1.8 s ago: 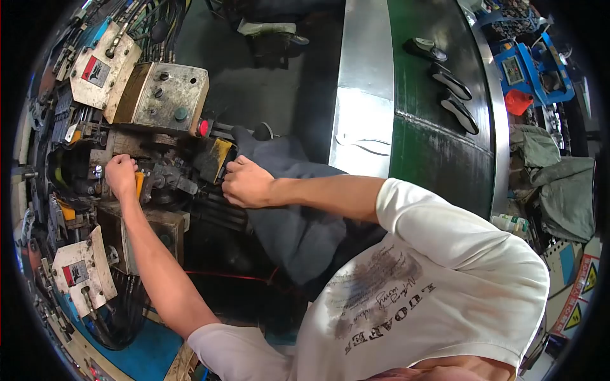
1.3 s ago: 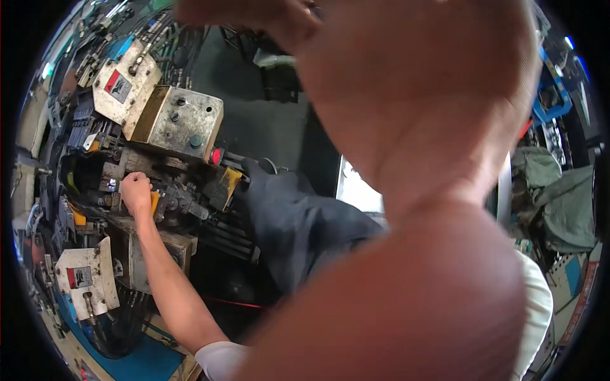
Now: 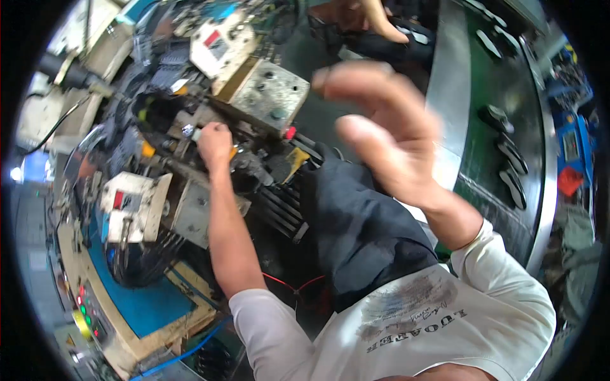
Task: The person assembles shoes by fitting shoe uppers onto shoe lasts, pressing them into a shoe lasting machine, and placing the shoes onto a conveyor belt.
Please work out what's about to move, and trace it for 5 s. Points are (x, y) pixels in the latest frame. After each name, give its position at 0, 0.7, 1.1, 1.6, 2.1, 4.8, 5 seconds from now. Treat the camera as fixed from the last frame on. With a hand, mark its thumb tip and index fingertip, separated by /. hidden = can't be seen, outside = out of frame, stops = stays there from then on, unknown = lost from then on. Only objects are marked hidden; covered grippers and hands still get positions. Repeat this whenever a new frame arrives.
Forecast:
left hand: (220, 124)/(219, 124) (221, 134)/(220, 132) (157, 251)/(143, 243) unknown
right hand: (346, 125)/(332, 84) (312, 206)/(316, 201) (308, 207)/(312, 203) unknown

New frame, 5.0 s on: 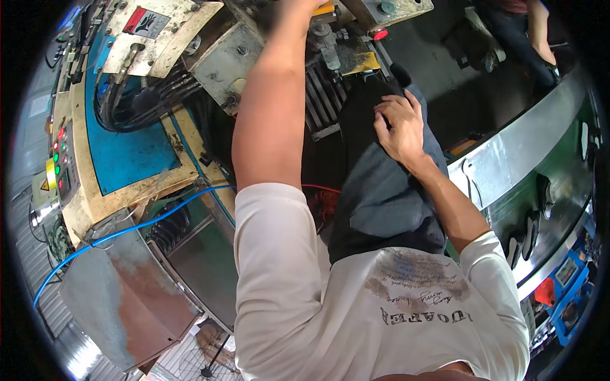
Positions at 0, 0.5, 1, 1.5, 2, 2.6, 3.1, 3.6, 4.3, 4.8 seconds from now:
black shoe on last with white insole: (514, 252) (514, 252) (514, 252) (514, 252) (514, 252) (514, 252) (514, 252) (508, 252) (503, 244) (454, 194)
left hand: outside outside outside outside outside outside outside (317, 154)/(321, 141) (309, 153)/(308, 140) (478, 171)/(480, 137)
right hand: (379, 116)/(380, 112) (380, 117)/(379, 113) (379, 120)/(383, 117) (377, 122)/(382, 120) (383, 123)/(388, 121) (377, 126)/(381, 124) (455, 156)/(465, 137) (507, 256)/(524, 252) (506, 247)/(514, 243) (460, 212)/(463, 173)

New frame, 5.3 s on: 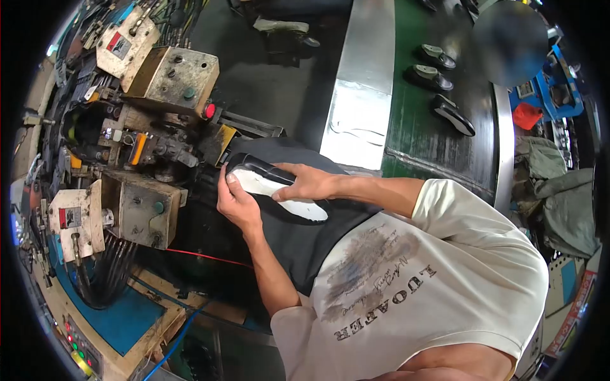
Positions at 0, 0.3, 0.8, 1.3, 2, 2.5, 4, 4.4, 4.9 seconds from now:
black shoe on last with white insole: (276, 190) (285, 183) (286, 187) (277, 193) (292, 185) (297, 180) (277, 195) (247, 187) (221, 190)
left hand: (229, 175)/(225, 166) (239, 169)/(233, 156) (249, 165)/(241, 152) (238, 191)/(227, 172) (247, 179)/(255, 161) (272, 165)/(263, 152) (293, 208)/(265, 178) (242, 197)/(217, 168) (196, 198)/(199, 188)
right hand: (276, 199)/(276, 167) (283, 193)/(284, 165) (282, 198)/(281, 171) (280, 206)/(275, 171) (269, 178)/(258, 144) (286, 151)/(273, 143) (291, 202)/(279, 165) (277, 202)/(252, 157) (265, 212)/(230, 207)

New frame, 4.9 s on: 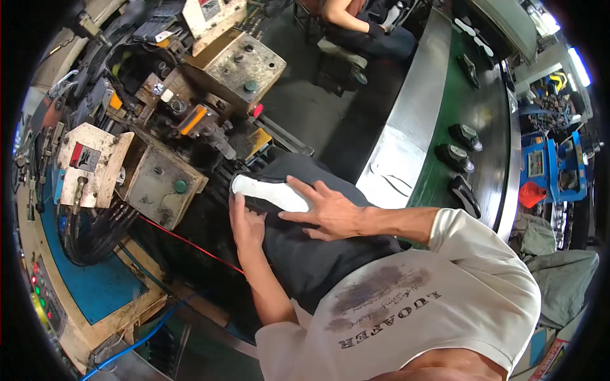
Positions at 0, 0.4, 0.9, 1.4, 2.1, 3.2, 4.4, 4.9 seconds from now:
black shoe on last with white insole: (274, 195) (134, 88) (134, 91) (142, 77) (124, 32) hidden (186, 60) (186, 60)
black shoe on last with white insole: (464, 196) (464, 196) (464, 196) (464, 196) (464, 196) (468, 203) (318, 180) (320, 201)
left hand: (238, 194)/(239, 184) (255, 166)/(241, 156) (238, 176)/(228, 167) (235, 178)/(230, 172) (247, 169)/(244, 164) (240, 172)/(239, 167) (331, 213)/(313, 171) (334, 214)/(318, 183)
right hand: (312, 229)/(283, 215) (183, 124)/(154, 100) (177, 125)/(157, 101) (179, 131)/(156, 108) (133, 97)/(120, 78) (466, 215)/(474, 200) (330, 198)/(329, 147) (323, 210)/(319, 167)

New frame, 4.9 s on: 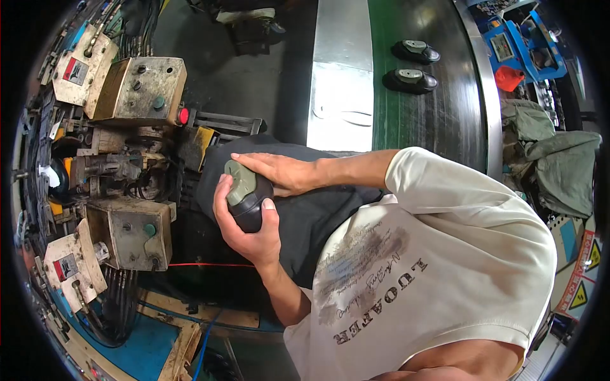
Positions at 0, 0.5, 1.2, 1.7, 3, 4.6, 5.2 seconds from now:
black shoe on last with white insole: (53, 176) (53, 176) (53, 176) (53, 176) (193, 249) (204, 306) (247, 368)
black shoe on last with white insole: (247, 193) (238, 189) (237, 179) (227, 174) (54, 188) hidden hidden
left hand: (266, 202)/(228, 181) (256, 204)/(203, 176) (201, 175)/(199, 167) (199, 174)/(197, 169) (210, 247)/(202, 235) (226, 314)/(221, 315) (275, 358)/(256, 365)
right hand: (268, 192)/(235, 155) (264, 192)/(226, 149) (290, 201)/(257, 196) (282, 197)/(249, 193) (101, 198)/(77, 189) (90, 176)/(66, 183) (254, 117)/(249, 114)

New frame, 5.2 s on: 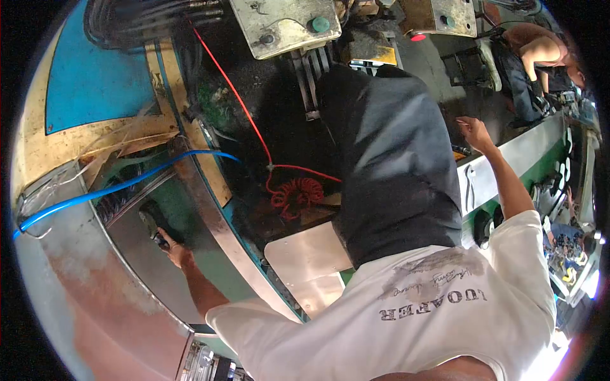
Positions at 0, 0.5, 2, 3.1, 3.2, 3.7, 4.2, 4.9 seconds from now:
black shoe on last with white insole: (482, 227) (482, 227) (409, 161) (380, 141) (382, 137) (397, 118) outside outside
left hand: (180, 242)/(157, 229) (223, 172)/(204, 158) (491, 143)/(494, 135) (492, 207)/(507, 172) (496, 204)/(509, 162) (445, 97)/(425, 81) outside (389, 138)/(372, 111)
right hand: (461, 124)/(458, 116) (491, 191)/(490, 183) (489, 197)/(468, 174) (450, 183)/(483, 151) (452, 183)/(485, 148) (452, 188)/(463, 159) (516, 70)/(528, 39) outside

